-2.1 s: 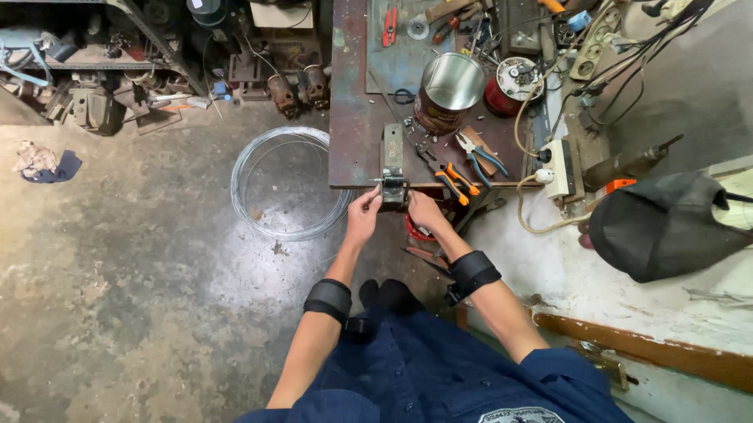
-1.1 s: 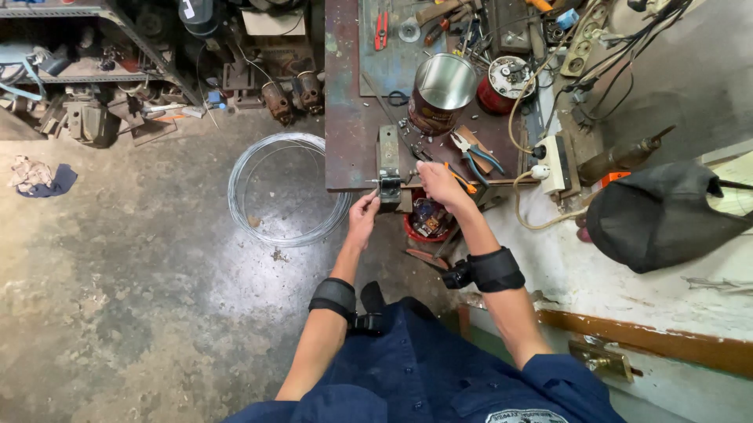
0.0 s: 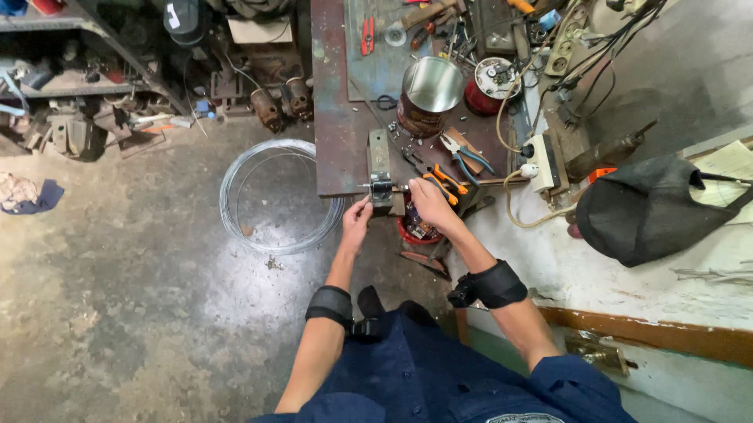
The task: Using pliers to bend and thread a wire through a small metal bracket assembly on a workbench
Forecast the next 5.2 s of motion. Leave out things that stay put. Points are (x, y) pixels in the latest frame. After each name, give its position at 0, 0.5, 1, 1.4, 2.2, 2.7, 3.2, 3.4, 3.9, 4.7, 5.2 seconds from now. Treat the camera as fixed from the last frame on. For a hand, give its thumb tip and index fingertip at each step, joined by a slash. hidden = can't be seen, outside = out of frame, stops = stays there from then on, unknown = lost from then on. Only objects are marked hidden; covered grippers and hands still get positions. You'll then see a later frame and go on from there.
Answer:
metal crank handle of winding jig: (400, 188) (392, 179) (400, 198) (396, 164) (401, 203) (399, 169) (397, 167) (397, 183) (397, 202) (394, 170) (399, 204)
right hand: (410, 182)/(410, 191) (395, 172)/(396, 170) (408, 195)/(410, 204) (400, 140)/(403, 152) (410, 201)/(411, 212) (406, 141)/(408, 156) (400, 143)/(401, 158) (401, 179)/(401, 172) (400, 207)/(406, 215) (397, 156)/(399, 153) (405, 215)/(409, 216)

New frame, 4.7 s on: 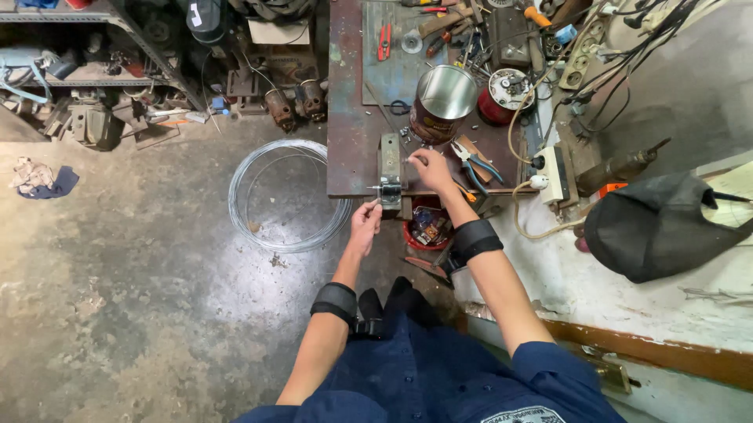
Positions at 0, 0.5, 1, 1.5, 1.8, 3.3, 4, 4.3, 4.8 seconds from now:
metal crank handle of winding jig: (406, 173) (409, 206) (412, 168) (408, 203) (414, 193) (406, 179) (409, 202) stops
right hand: (410, 159)/(412, 156) (414, 218)/(418, 219) (421, 156)/(421, 153) (414, 211)/(415, 213) (423, 197)/(423, 200) (409, 171)/(411, 168) (413, 212)/(415, 213) stops

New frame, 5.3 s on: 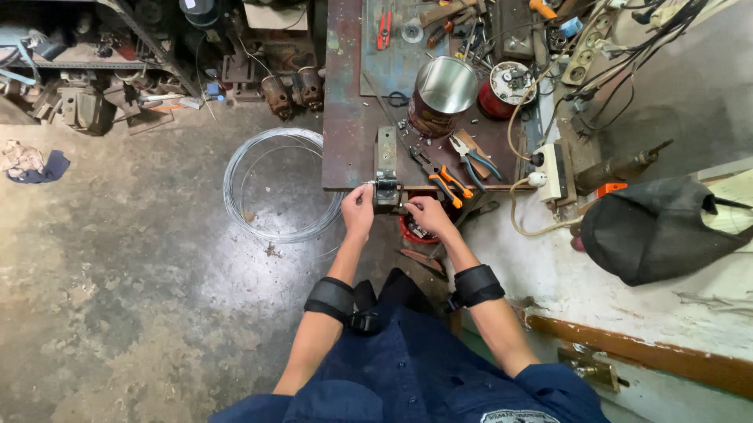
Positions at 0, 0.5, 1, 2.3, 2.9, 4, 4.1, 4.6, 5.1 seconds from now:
metal crank handle of winding jig: (400, 199) (400, 194) (402, 195) (409, 160) (409, 196) (410, 198) (412, 200) (410, 163) (408, 186)
left hand: (369, 184)/(372, 184) (371, 186)/(375, 189) (373, 190)/(378, 189) (375, 196)/(377, 198) stops
right hand: (405, 204)/(407, 205) (404, 203)/(406, 204) (407, 202)/(407, 202) (418, 145)/(418, 145) (414, 207)/(419, 211) (415, 203)/(415, 203) (417, 209)/(420, 212) (416, 150)/(416, 153) (410, 187)/(411, 189)

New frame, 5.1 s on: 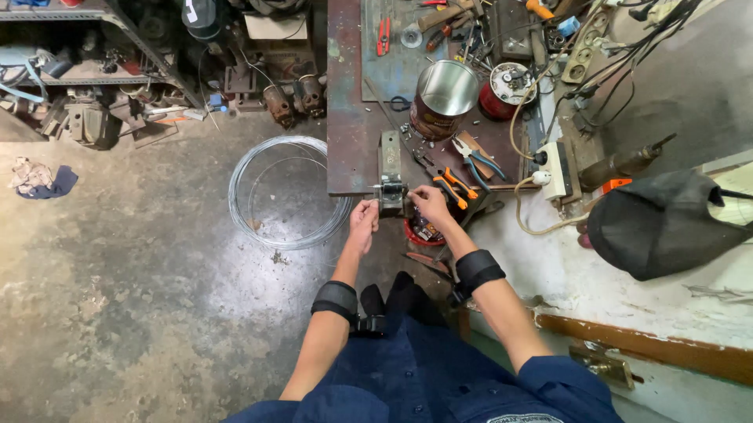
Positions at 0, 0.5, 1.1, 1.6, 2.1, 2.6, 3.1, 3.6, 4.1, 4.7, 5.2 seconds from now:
metal crank handle of winding jig: (407, 193) (412, 204) (412, 183) (414, 181) (413, 203) (410, 191) (413, 183) (417, 203) (424, 178) (406, 180) hidden
thin silver wire strand: (376, 199) (378, 196) (375, 196) (377, 195) (373, 185) (371, 189) (372, 190) (378, 194) (363, 198) (356, 178) (360, 178)
left hand: (375, 202)/(376, 206) (377, 199)/(379, 202) (376, 198)/(377, 201) (376, 196)/(377, 199) (379, 191)/(375, 179) (381, 189)/(379, 185) (377, 190)/(376, 189) (387, 189)/(384, 191) (368, 197)/(363, 195) (387, 150)/(384, 143) (395, 151)/(394, 149)
right hand: (408, 193)/(410, 195) (420, 214)/(418, 213) (420, 176)/(419, 181) (421, 171)/(422, 177) (419, 212)/(417, 218) (410, 193)/(415, 188) (425, 176)/(427, 174) (419, 212)/(425, 210) (429, 164)/(437, 157) (409, 177)/(411, 167) (424, 200)/(431, 179)

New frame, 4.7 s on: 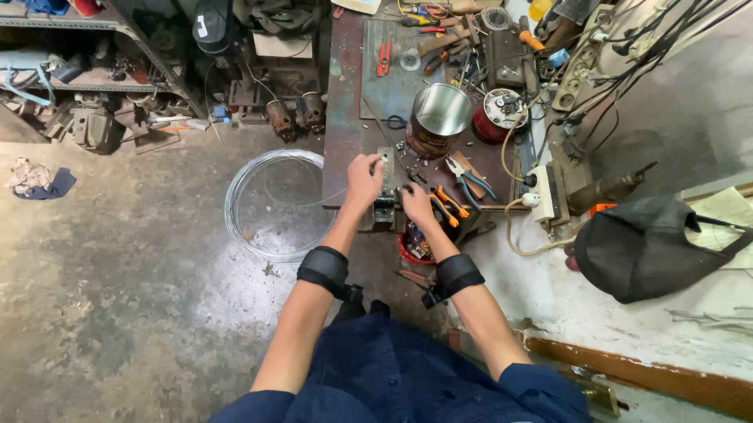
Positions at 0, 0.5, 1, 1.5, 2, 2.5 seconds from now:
orange-handled pliers: (438, 199) (438, 199) (424, 176) (423, 179) (418, 173) (406, 180)
right hand: (403, 190)/(406, 181) (416, 213)/(424, 193) (442, 212)/(439, 196) (442, 210)/(441, 195) (435, 211)/(433, 205) (421, 217)/(416, 209)

